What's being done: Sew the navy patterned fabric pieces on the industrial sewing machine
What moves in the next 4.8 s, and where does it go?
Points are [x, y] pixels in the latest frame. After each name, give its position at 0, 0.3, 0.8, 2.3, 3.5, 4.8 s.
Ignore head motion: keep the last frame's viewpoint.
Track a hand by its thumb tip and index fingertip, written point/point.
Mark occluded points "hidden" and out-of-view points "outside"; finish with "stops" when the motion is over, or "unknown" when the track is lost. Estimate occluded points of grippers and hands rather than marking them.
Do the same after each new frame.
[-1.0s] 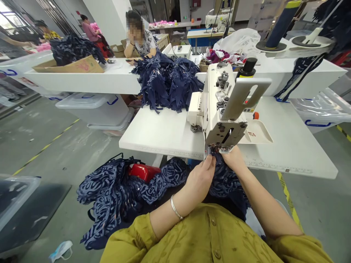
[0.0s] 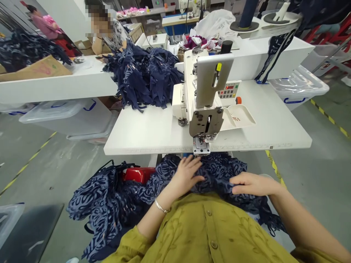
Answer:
navy patterned fabric piece: [214, 181] [209, 187] [205, 170] [204, 172] [169, 170] [166, 167]
navy patterned fabric piece: hidden hidden hidden hidden [214, 169] [211, 177]
left hand: [205, 179]/[205, 167] [211, 172]/[207, 175] [198, 157]/[203, 149] [203, 166]/[205, 152] [189, 170]/[190, 165] [207, 168]/[212, 165]
right hand: [231, 189]/[240, 193] [217, 170]/[216, 170] [206, 137]/[202, 132] [209, 159]/[212, 163] [214, 170]/[212, 173] [221, 162]/[203, 167]

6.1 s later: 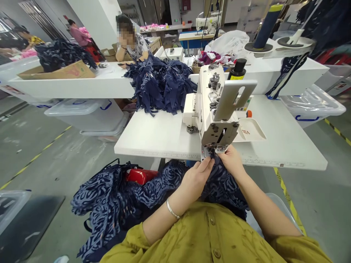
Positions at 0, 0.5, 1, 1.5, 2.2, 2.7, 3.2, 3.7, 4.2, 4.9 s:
navy patterned fabric piece: [219, 179] [221, 177] [219, 178] [213, 194] [219, 194] [216, 193] [213, 181] [213, 180] [214, 180] [228, 187]
left hand: [202, 173]/[213, 161] [203, 169]/[210, 158] [203, 168]/[209, 158] [199, 182]/[205, 183] [207, 182]/[201, 184] [208, 176]/[211, 173] [208, 170]/[215, 161] [206, 167]/[212, 158] [206, 168]/[212, 158] [201, 191]/[201, 174]
right hand: [215, 149]/[214, 148] [214, 145]/[210, 142] [220, 149]/[215, 147] [234, 194]/[239, 196] [228, 174]/[230, 180] [225, 164]/[218, 166] [216, 151]/[214, 150] [213, 144]/[209, 140] [214, 143]/[209, 138] [242, 175]/[224, 172]

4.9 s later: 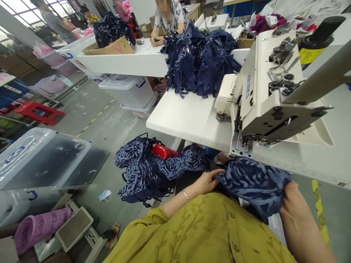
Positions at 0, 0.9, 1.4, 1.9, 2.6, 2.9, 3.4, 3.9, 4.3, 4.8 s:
navy patterned fabric piece: [253, 185] [185, 160] hidden hidden hidden hidden hidden hidden hidden hidden
stack of navy patterned fabric pieces: [185, 163] [183, 162] [178, 155] [102, 128] [142, 175] [140, 172] [143, 169] [146, 168] stops
left hand: [220, 179]/[223, 163] [173, 177]/[176, 163] [167, 162]/[168, 154] [69, 111]/[57, 103] [148, 176]/[144, 169] [148, 172]/[143, 168] [140, 162]/[135, 162] [138, 160]/[133, 161] [143, 151]/[137, 148] [229, 179]/[228, 167]
right hand: [279, 178]/[253, 168] [200, 165]/[191, 158] [198, 163]/[195, 155] [203, 163]/[203, 160] [206, 173]/[204, 173] [210, 173]/[208, 173] [212, 174]/[211, 175] [222, 171]/[222, 168] [240, 177]/[240, 175] [247, 177]/[244, 178]

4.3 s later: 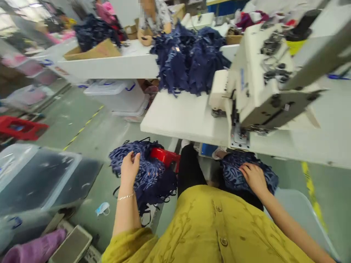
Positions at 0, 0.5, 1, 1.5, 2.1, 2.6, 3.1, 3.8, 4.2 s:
navy patterned fabric piece: [244, 170] [245, 171] [237, 173] [228, 179] [236, 182] [257, 175] [252, 166] [252, 164] [243, 164]
left hand: [142, 155]/[135, 153] [232, 174]/[229, 162] [224, 169]/[221, 169] [220, 163]/[208, 168] [240, 170]/[232, 175] [252, 156]/[254, 148] [231, 153]/[243, 145] [236, 151]/[242, 141] [243, 155]/[248, 149]
right hand: [241, 170]/[241, 168] [249, 169]/[246, 171] [236, 174]/[235, 170] [236, 179]/[226, 178] [246, 178]/[226, 167] [265, 140]/[256, 138] [250, 125]/[245, 120] [247, 124]/[247, 116] [245, 159]/[238, 150]

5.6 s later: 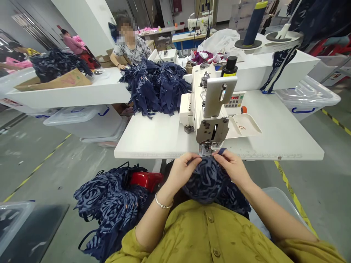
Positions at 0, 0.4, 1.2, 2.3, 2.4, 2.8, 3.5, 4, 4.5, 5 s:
navy patterned fabric piece: [206, 179] [208, 175] [207, 174] [181, 174] [177, 176] stops
navy patterned fabric piece: hidden hidden hidden [229, 179] [229, 179] [229, 179] [219, 186] [206, 190] [210, 195] [207, 195]
left hand: [200, 159]/[201, 160] [205, 167]/[212, 159] [205, 165]/[211, 155] [170, 183]/[168, 172] [172, 183]/[169, 172] [198, 186]/[200, 181] [204, 181]/[201, 179] [202, 183]/[197, 164] [201, 176]/[199, 167] [203, 183]/[206, 175]
right hand: [215, 156]/[213, 157] [213, 147]/[211, 147] [215, 143]/[212, 142] [213, 186]/[214, 182] [216, 194]/[216, 191] [212, 189]/[211, 189] [226, 177]/[227, 181] [203, 187]/[206, 190] [216, 192]/[218, 190] [212, 194]/[207, 178]

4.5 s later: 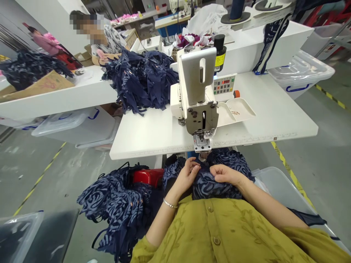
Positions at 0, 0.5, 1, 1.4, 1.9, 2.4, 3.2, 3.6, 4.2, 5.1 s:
navy patterned fabric piece: [210, 183] [206, 184] [214, 183] [215, 166] [216, 166] [217, 163] [209, 169] [205, 173] [221, 181] [210, 165]
left hand: [198, 167]/[196, 158] [200, 174]/[203, 165] [207, 166]/[207, 171] [202, 156]/[206, 150] [198, 160]/[203, 147] [198, 158]/[204, 145] [199, 163]/[207, 159] [190, 160]/[193, 161] [221, 186]/[219, 169] [202, 158]/[207, 148]
right hand: [214, 180]/[217, 178] [210, 182]/[204, 168] [211, 164]/[210, 169] [212, 136]/[213, 139] [204, 132]/[200, 130] [202, 130]/[199, 123] [214, 167]/[211, 161] [223, 173]/[220, 170] [224, 177]/[223, 179] [206, 136]/[202, 134]

